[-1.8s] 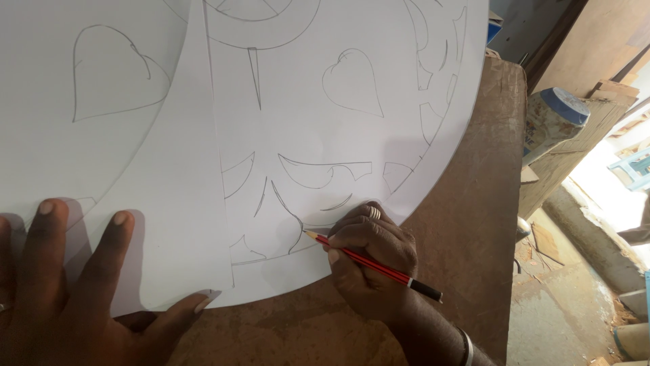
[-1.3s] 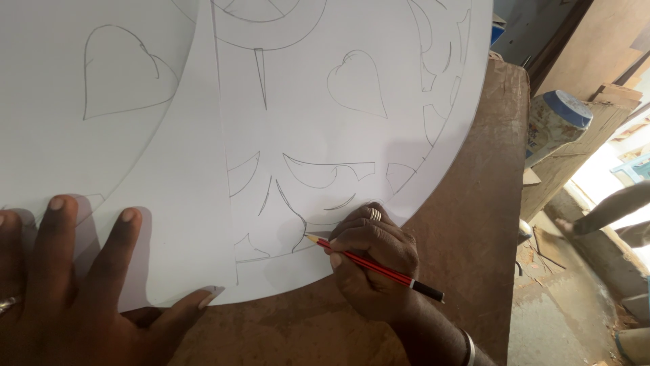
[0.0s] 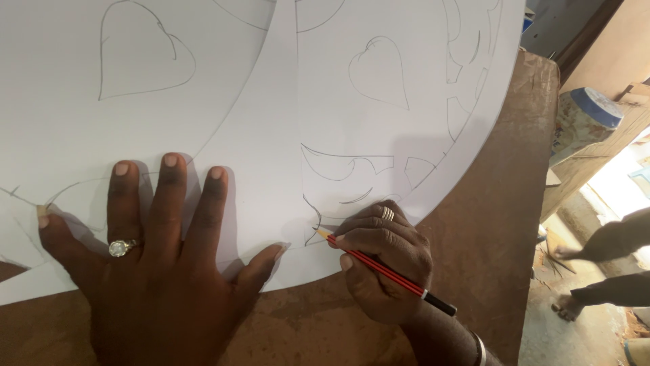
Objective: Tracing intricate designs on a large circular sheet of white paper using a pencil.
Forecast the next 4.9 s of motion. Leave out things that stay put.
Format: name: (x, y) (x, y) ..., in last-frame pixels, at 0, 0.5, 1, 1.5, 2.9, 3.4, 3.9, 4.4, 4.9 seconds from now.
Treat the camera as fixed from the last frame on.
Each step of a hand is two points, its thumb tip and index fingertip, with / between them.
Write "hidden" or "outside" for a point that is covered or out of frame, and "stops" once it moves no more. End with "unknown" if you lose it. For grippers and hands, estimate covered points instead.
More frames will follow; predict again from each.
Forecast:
red pencil with black end: (385, 270) (374, 292) (376, 293) (369, 293) (367, 291) (367, 290) (368, 290) stops
curved triangular white paper offcut: (256, 168) (259, 167) (259, 165) (260, 165) (241, 159) stops
left hand: (275, 257)/(207, 180) (276, 248)/(211, 180) (279, 248)/(211, 178) (275, 248)/(213, 178) (270, 229)/(188, 164) (269, 232)/(190, 167) stops
right hand: (345, 253)/(344, 241) (325, 272)/(331, 268) (329, 268)/(335, 265) (324, 268)/(328, 267) (321, 263)/(328, 262) (323, 262)/(326, 260) (322, 258)/(328, 259) (324, 258)/(328, 257) (323, 263)/(331, 263)

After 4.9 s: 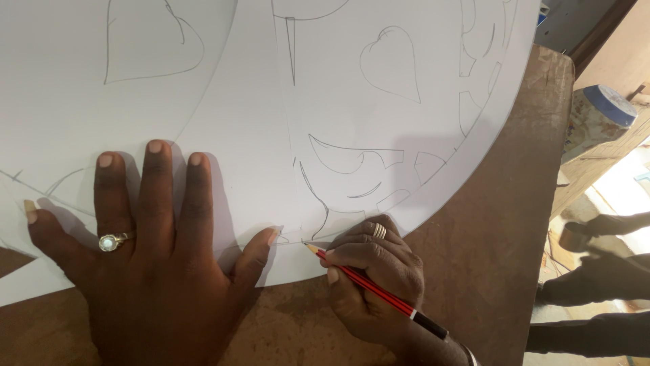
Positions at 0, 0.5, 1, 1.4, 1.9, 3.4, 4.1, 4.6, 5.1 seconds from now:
red pencil with black end: (376, 290) (382, 293) (378, 292) (376, 291) (374, 290) (383, 287) (374, 270) (376, 287) (374, 288)
curved triangular white paper offcut: (242, 156) (258, 160) (262, 160) (264, 159) (265, 159) (266, 157) (264, 158) (260, 156) (258, 156)
left hand: (272, 233)/(188, 166) (275, 241)/(204, 171) (277, 244)/(209, 173) (275, 245)/(208, 173) (279, 245)/(211, 173) (281, 238)/(215, 169) (279, 240)/(214, 168) (274, 241)/(211, 167) (267, 237)/(209, 167)
right hand: (325, 261)/(333, 262) (338, 264)/(339, 261) (328, 263)/(336, 261) (326, 262)/(333, 261) (326, 256)/(332, 254) (335, 255)/(338, 251) (335, 251)/(329, 241) (329, 261)/(329, 258) (328, 261)/(327, 256)

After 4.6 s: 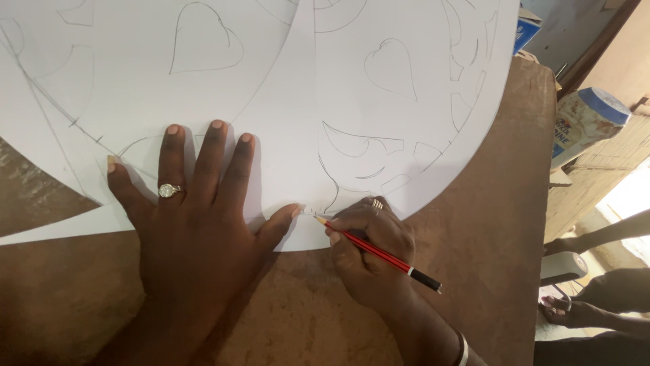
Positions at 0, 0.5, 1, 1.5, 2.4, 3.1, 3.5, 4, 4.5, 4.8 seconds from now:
red pencil with black end: (378, 252) (376, 253) (375, 253) (374, 254) (371, 252) (371, 252) (374, 251) (372, 252) (383, 249) (390, 235)
curved triangular white paper offcut: (281, 140) (280, 140) (281, 140) (283, 139) (283, 138) (283, 137) (280, 138) (271, 135) (265, 130) (214, 118)
left hand: (291, 212)/(243, 147) (286, 209)/(241, 146) (288, 209)/(240, 147) (289, 209)/(242, 146) (290, 208)/(242, 144) (290, 209)/(241, 145) (289, 207)/(238, 145) (283, 203)/(230, 142) (279, 198)/(222, 139) (232, 189)/(165, 134)
right hand: (337, 231)/(337, 227) (337, 232)/(336, 226) (330, 228)/(334, 225) (327, 229)/(332, 224) (329, 226)/(330, 220) (328, 224)/(331, 220) (331, 226)/(332, 223) (329, 227)/(329, 222) (337, 221)/(338, 219) (340, 217)/(345, 214)

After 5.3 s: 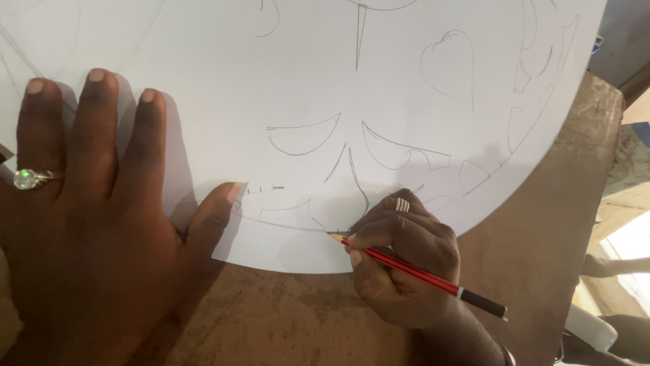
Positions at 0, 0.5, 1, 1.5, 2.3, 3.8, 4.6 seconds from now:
red pencil with black end: (417, 273) (416, 274) (414, 272) (412, 273) (414, 276) (424, 240) (415, 239)

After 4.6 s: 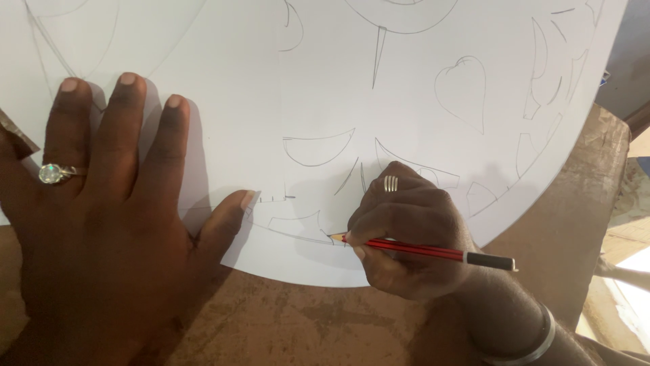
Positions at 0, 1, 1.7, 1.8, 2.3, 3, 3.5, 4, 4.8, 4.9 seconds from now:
red pencil with black end: (421, 250) (412, 246) (414, 247) (414, 247) (410, 242) (411, 247) (407, 245) (411, 242) (419, 238) (418, 239)
right hand: (368, 247)/(362, 245) (356, 239)/(354, 235) (359, 241)/(355, 240) (358, 239)/(359, 240) (345, 228)/(357, 230) (347, 228)/(355, 231) (344, 224)/(354, 225) (355, 215)/(358, 219) (363, 204)/(363, 207) (361, 204)/(365, 211)

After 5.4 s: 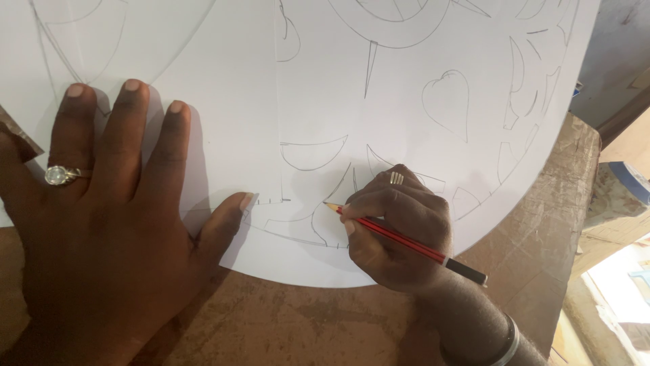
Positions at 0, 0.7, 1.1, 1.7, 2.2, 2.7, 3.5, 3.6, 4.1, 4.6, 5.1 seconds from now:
red pencil with black end: (405, 241) (399, 247) (410, 241) (440, 220) (407, 235) (384, 282) (394, 290) (399, 284) (461, 283) (448, 314) (402, 318)
large circular white sheet with pencil designs: (343, 114) (343, 114) (343, 114) (343, 114) (339, 86) (340, 100) (336, 104) (336, 104) (333, 108) (329, 119) (380, 136)
curved triangular white paper offcut: (231, 120) (231, 120) (231, 119) (236, 126) (231, 127) (218, 120) (188, 99) (189, 100) (190, 100) (189, 75) (311, 179)
left hand: (233, 203)/(167, 118) (233, 202)/(167, 119) (231, 201)/(166, 116) (249, 245)/(176, 124) (239, 232)/(172, 130) (230, 206)/(160, 119) (209, 180)/(129, 116) (211, 181)/(130, 116) (213, 187)/(132, 112) (203, 173)/(125, 70) (300, 256)/(270, 177)
right hand: (350, 213)/(354, 219) (342, 224)/(348, 228) (357, 207)/(360, 214) (388, 202)/(390, 190) (380, 220)/(383, 190) (353, 269)/(362, 232) (357, 275)/(377, 233) (364, 270)/(388, 224) (426, 260)/(462, 226) (398, 322)/(443, 267) (357, 313)/(400, 272)

